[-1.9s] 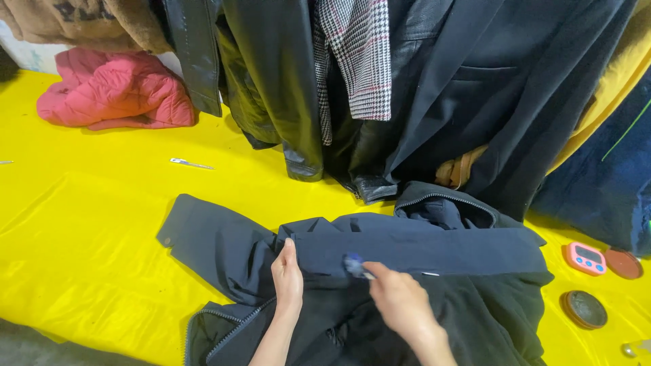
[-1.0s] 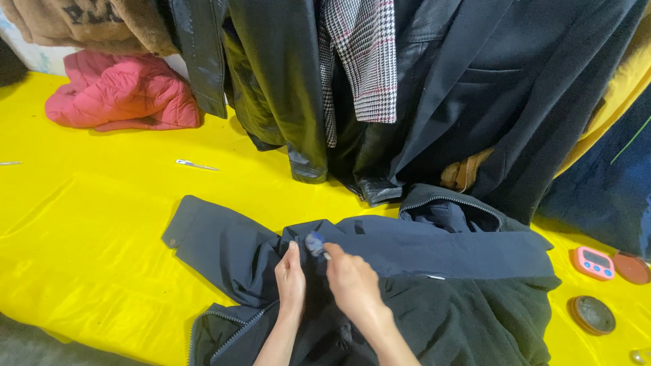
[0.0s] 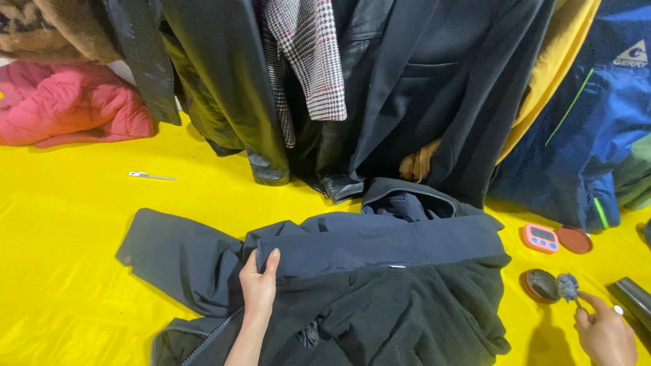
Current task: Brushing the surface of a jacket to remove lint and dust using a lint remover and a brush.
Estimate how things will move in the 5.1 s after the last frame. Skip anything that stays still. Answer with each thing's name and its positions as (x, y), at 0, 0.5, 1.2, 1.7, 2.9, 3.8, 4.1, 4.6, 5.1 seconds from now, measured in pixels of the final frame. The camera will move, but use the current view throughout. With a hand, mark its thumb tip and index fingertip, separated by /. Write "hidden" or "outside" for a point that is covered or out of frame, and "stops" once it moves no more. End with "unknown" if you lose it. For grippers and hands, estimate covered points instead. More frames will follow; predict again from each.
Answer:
blue-gray cloth-tipped brush: (572, 293) (547, 286) (554, 292) (550, 290) (324, 255) (271, 271) (289, 271) (351, 261) (284, 273)
navy jacket with black fleece lining: (341, 279) (342, 279) (342, 279) (343, 280) (353, 280) (353, 276) (356, 273) (352, 280) (358, 275)
left hand: (277, 251)/(268, 242) (278, 252)/(264, 245) (277, 251)/(264, 244) (277, 251)/(267, 244) (268, 250)/(264, 245) (242, 251)/(259, 244) (245, 251)/(257, 242) (269, 249)/(266, 242) (255, 248)/(266, 240)
right hand: (582, 313)/(578, 296) (559, 298)/(555, 286) (569, 309)/(564, 291) (563, 305)/(560, 292) (343, 260)/(328, 253) (285, 277)/(272, 266) (305, 276)/(292, 266) (370, 267)/(357, 259) (298, 280)/(287, 267)

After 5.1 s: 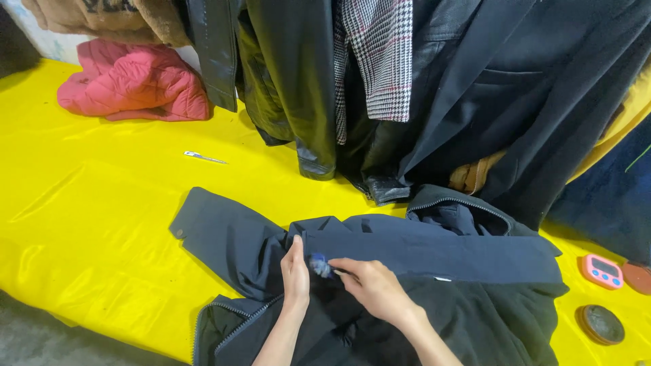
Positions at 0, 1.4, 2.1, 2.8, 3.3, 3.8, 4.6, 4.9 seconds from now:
blue-gray cloth-tipped brush: (325, 268) (349, 266) (351, 247) (367, 262) (615, 331) (608, 329) (615, 334) (580, 293)
navy jacket with black fleece lining: (399, 282) (408, 281) (398, 279) (387, 283) (382, 284) (383, 283) stops
right hand: (339, 278)/(329, 263) (363, 277)/(356, 265) (366, 256)/(360, 246) (386, 277)/(372, 262) (631, 354)/(626, 336) (622, 344)/(614, 328) (631, 354)/(625, 335) (595, 314)/(588, 298)

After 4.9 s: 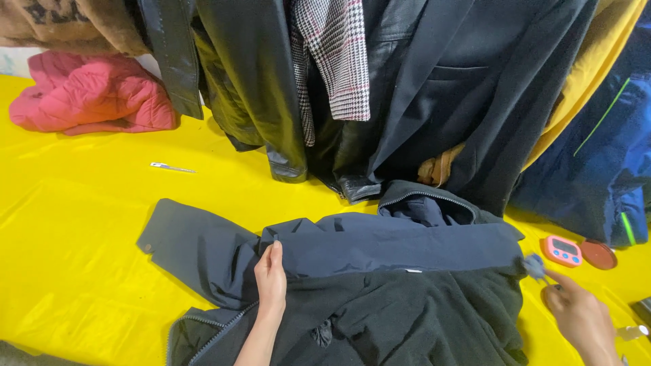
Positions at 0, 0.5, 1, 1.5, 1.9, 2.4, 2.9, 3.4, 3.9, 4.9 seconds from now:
blue-gray cloth-tipped brush: (538, 271) (351, 248) (339, 242) (305, 260) (345, 263) (360, 258) (297, 258) (306, 254) (393, 238) (572, 310)
navy jacket with black fleece lining: (359, 281) (363, 279) (360, 278) (378, 275) (361, 278) (364, 277) (368, 277) (371, 275) (364, 279) (358, 281)
right hand: (552, 289)/(546, 275) (367, 258)/(359, 245) (357, 251)/(350, 239) (329, 269)/(317, 259) (366, 275)/(356, 263) (378, 271)/(370, 260) (313, 268)/(304, 255) (321, 263)/(313, 253) (409, 255)/(402, 239) (568, 328)/(579, 318)

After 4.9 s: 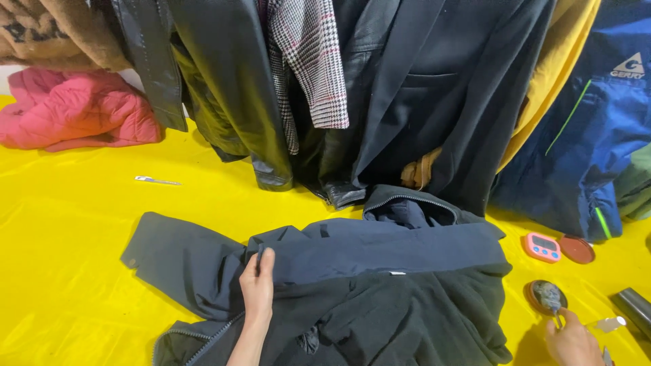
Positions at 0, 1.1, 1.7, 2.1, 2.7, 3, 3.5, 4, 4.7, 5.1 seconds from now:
small clear spray bottle: (608, 324) (608, 324) (608, 324) (608, 324) (608, 324) (606, 319) (452, 254) (342, 260) (359, 245) (318, 263)
left hand: (271, 251)/(270, 248) (262, 250)/(263, 237) (338, 281)/(325, 252) (286, 260)/(271, 241) (270, 252)/(260, 249) (269, 252)/(261, 248) (265, 254)/(273, 255) (266, 254)/(269, 249) (266, 253)/(268, 248) (262, 254)/(272, 252)
right hand: (550, 322)/(561, 311) (373, 267)/(391, 239) (374, 267)/(391, 241) (378, 266)/(392, 243) (606, 318)/outside (581, 314)/(616, 326) (443, 264)/(441, 275) (329, 272)/(343, 236) (350, 253)/(366, 221) (316, 276)/(320, 248)

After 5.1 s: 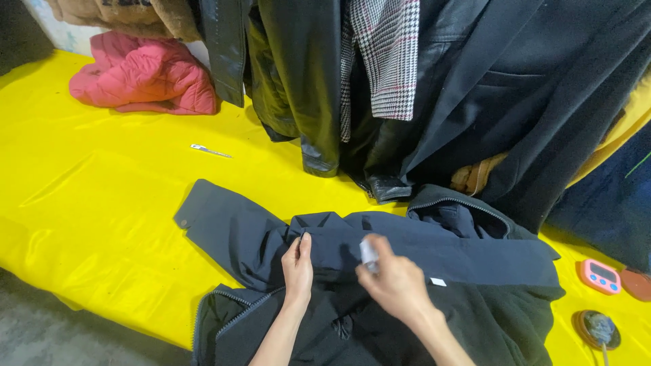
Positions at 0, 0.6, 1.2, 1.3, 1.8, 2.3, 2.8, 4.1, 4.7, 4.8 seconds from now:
small clear spray bottle: (370, 257) (324, 269) (416, 271) (429, 254) (347, 258) (350, 282) (409, 261) (370, 249) (364, 247) (412, 248)
left hand: (308, 238)/(316, 239) (300, 237)/(317, 239) (303, 237)/(304, 233) (304, 237)/(305, 232) (303, 238)/(310, 234) (302, 237)/(308, 234) stops
right hand: (361, 269)/(367, 243) (314, 284)/(315, 254) (405, 283)/(408, 258) (416, 262)/(426, 236) (338, 269)/(341, 244) (343, 296)/(345, 266) (400, 270)/(406, 249) (361, 261)/(370, 232) (352, 261)/(362, 229) (400, 261)/(411, 233)

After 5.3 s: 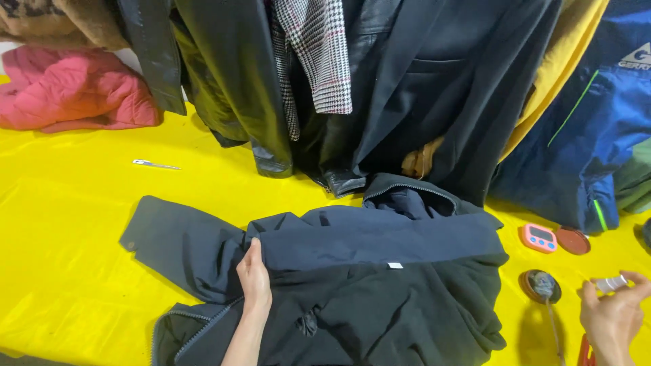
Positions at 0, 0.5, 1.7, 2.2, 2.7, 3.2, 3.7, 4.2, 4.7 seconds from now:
blue-gray cloth-tipped brush: (546, 296) (546, 296) (548, 291) (551, 287) (544, 290) (544, 287) (550, 288) (545, 283) (550, 282)
small clear spray bottle: (608, 285) (595, 306) (598, 311) stops
right hand: (591, 282)/(627, 277) (578, 303)/(612, 299) (535, 319)/(555, 298) (547, 314)/(555, 286) (547, 308)/(551, 289) (546, 304)/(550, 287) (552, 304)/(558, 291) (545, 299)/(548, 284) (553, 293)/(558, 284)

